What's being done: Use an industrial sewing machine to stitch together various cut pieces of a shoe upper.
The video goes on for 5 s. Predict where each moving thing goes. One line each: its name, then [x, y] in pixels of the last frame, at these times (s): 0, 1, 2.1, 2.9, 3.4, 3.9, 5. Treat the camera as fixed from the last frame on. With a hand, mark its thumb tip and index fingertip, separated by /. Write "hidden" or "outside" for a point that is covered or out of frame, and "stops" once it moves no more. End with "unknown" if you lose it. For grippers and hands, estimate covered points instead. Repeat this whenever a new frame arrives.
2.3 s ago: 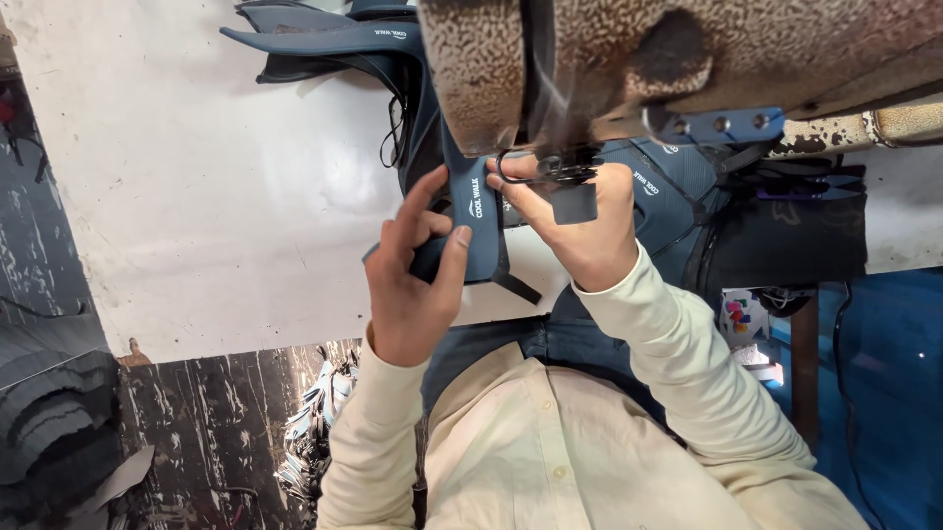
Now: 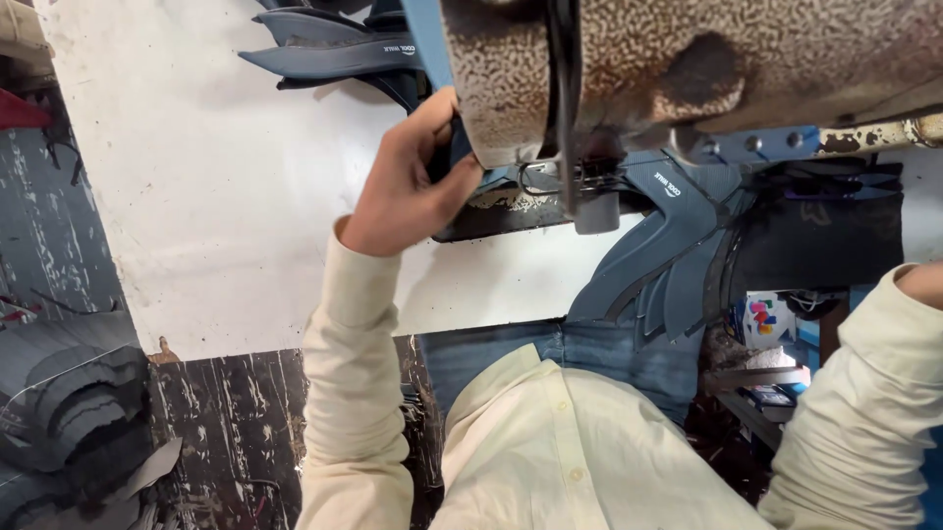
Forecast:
navy V-shaped shoe upper: [454, 125] [475, 165] [471, 155] [432, 84] stops
navy V-shaped shoe upper: [678, 199] [678, 199] [678, 199] [680, 182] [675, 177] [698, 173] [544, 271]
left hand: [476, 155]/[494, 102] [492, 190]/[479, 146] [469, 165]/[463, 116] [464, 146]/[421, 107] [680, 318]/[633, 232] [640, 320]/[618, 249] [501, 220]/[471, 162]
right hand: outside/[884, 238] [519, 196]/[518, 173] [546, 200]/[546, 180] [644, 194]/[689, 107] [631, 193]/[656, 110] [665, 189]/[709, 126] [530, 200]/[527, 177]

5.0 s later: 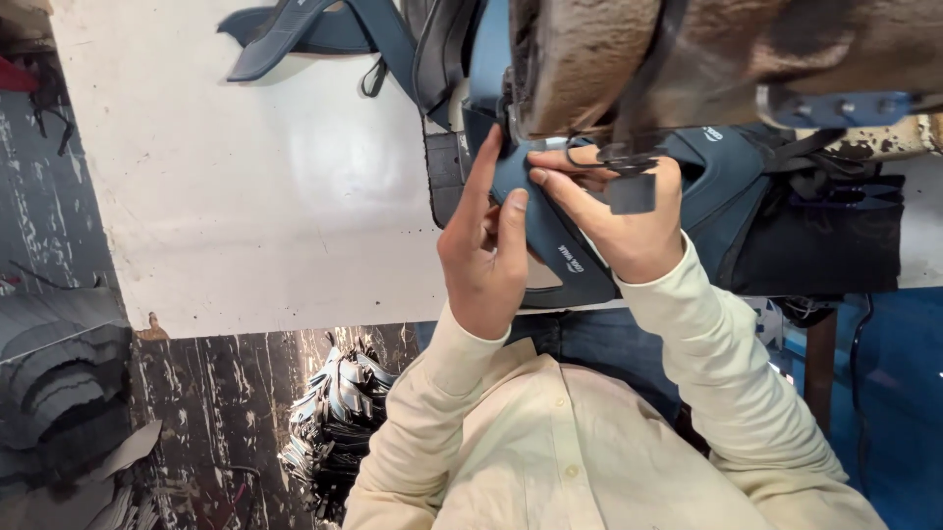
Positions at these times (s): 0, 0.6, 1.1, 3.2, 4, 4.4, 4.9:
navy V-shaped shoe upper: [560, 250] [517, 211] [504, 158] [484, 94] [475, 101] stops
left hand: [517, 197]/[489, 135] [501, 244]/[477, 176] [487, 166]/[472, 93] [509, 127]/[519, 86] [506, 127]/[500, 120] stops

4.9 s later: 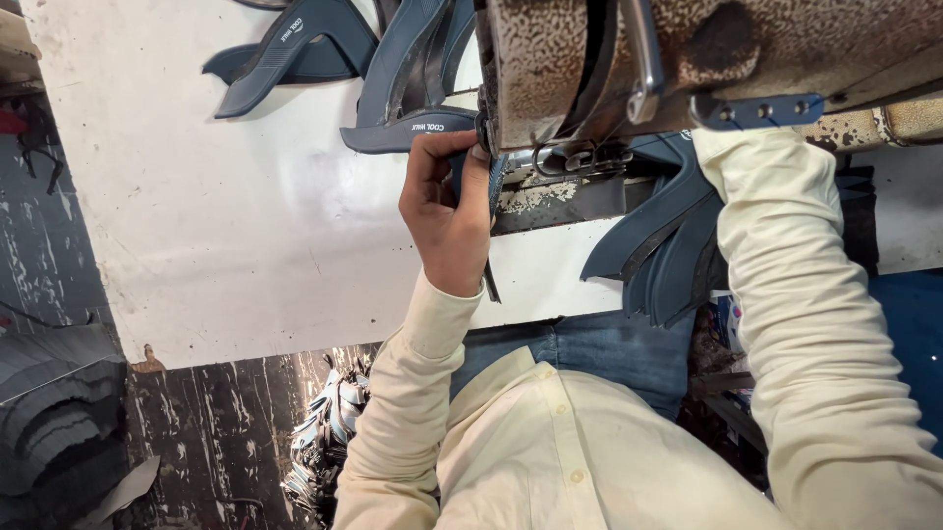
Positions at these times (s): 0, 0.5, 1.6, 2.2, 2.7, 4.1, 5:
navy V-shaped shoe upper: [449, 132] [434, 153] [495, 194] [444, 123] [422, 104] stops
navy V-shaped shoe upper: [681, 177] [681, 177] [681, 177] [693, 165] [526, 247] [523, 257] [492, 173]
left hand: [483, 150]/[475, 145] [483, 166]/[478, 151] [490, 247]/[454, 193] [466, 164]/[462, 122] [523, 270]/[484, 214] [494, 209]/[463, 149] [475, 187]/[456, 120]
right hand: [720, 79]/[744, 56] [661, 141]/[677, 126] [520, 196]/[516, 177] [652, 143]/[669, 135] [562, 296]/[575, 257] [523, 195]/[520, 172] [520, 192]/[526, 173]

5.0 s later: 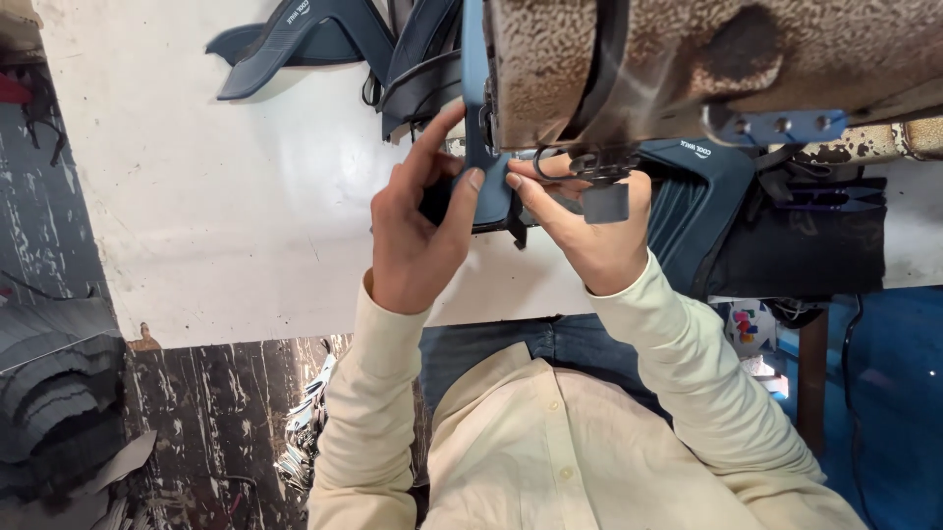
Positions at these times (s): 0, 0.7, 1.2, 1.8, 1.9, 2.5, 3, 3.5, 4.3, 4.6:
navy V-shaped shoe upper: [486, 162] [468, 93] [460, 92] [442, 98] [440, 101] [439, 101] [445, 99] [447, 107] [474, 155] [475, 140]
left hand: [473, 176]/[455, 105] [468, 122]/[440, 57] [473, 132]/[468, 83] [482, 148]/[480, 109] [482, 149]/[478, 110] [481, 147]/[479, 109] [481, 140]/[483, 102] [479, 139]/[495, 91] [490, 185]/[475, 137] [497, 193]/[469, 143]
right hand: [520, 184]/[526, 165] [534, 186]/[529, 183] [553, 181]/[554, 181] [758, 153]/[775, 130] [793, 147]/[810, 122] [804, 219]/[809, 203] [842, 245]/[841, 223] [861, 250]/[850, 204] [521, 184]/[518, 164] [522, 185]/[521, 163]

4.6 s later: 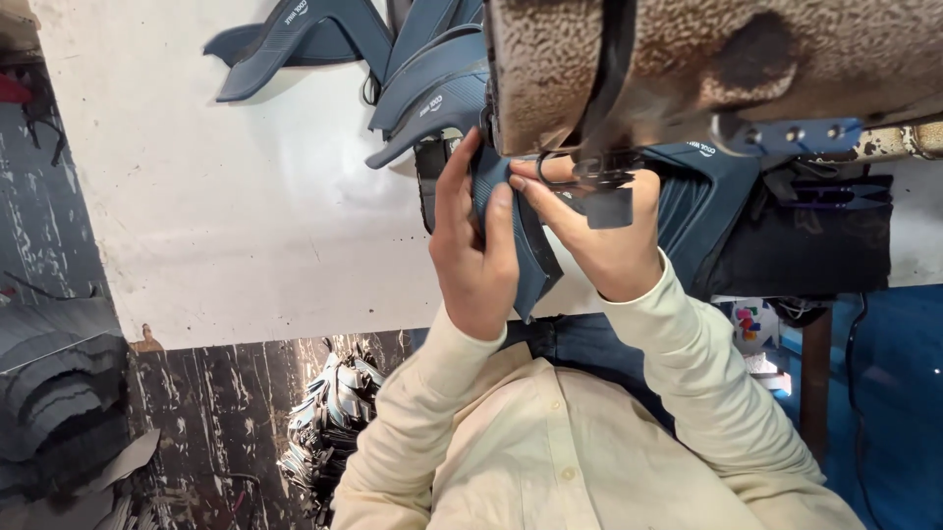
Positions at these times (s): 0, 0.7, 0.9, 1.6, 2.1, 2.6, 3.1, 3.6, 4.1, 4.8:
navy V-shaped shoe upper: [479, 140] [486, 183] [499, 164] [429, 92] stops
navy V-shaped shoe upper: [719, 159] [719, 159] [724, 178] [520, 228] [542, 269] [542, 255] stops
left hand: [501, 193]/[472, 142] [493, 230]/[449, 170] [494, 201]/[455, 132] [513, 245]/[462, 190] [507, 209]/[478, 152] [500, 184]/[480, 130] [498, 181]/[480, 128] [497, 181]/[479, 129] [451, 221]/[416, 177] [415, 270]/[394, 246]
right hand: [526, 185]/[525, 162] [601, 173]/[619, 148] [667, 167]/[703, 145] [542, 276]/[567, 234] [535, 193]/[529, 165] [542, 181]/[540, 160] [676, 171]/[665, 223] [671, 185]/[664, 236] [693, 221]/[696, 220] [752, 258]/[748, 254]

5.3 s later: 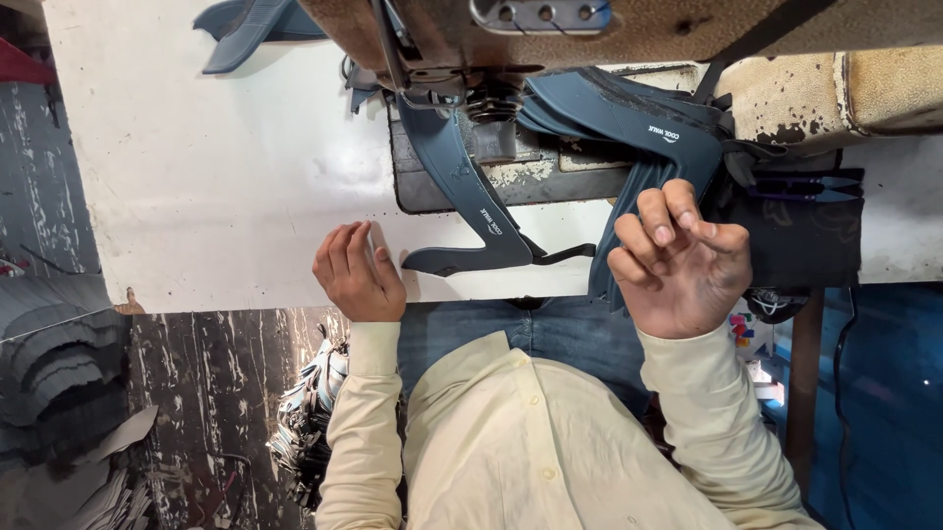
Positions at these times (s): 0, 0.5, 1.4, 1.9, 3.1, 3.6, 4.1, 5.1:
navy V-shaped shoe upper: [489, 224] [489, 224] [489, 224] [489, 224] [447, 160] [442, 130] [439, 99] [415, 73]
left hand: [379, 246]/[367, 223] [381, 248]/[371, 226] [389, 249]/[380, 227] [398, 220]/[377, 184] [441, 195]/[415, 129] [438, 147]/[420, 78] [439, 120]/[417, 47] [448, 123]/[447, 83]
right hand: [705, 227]/[692, 241] [699, 231]/[687, 247] [731, 185]/[663, 246] [583, 180]/[561, 167] [485, 154]/[490, 140] [482, 156]/[484, 135] [484, 149]/[486, 132] [521, 148]/[528, 146]

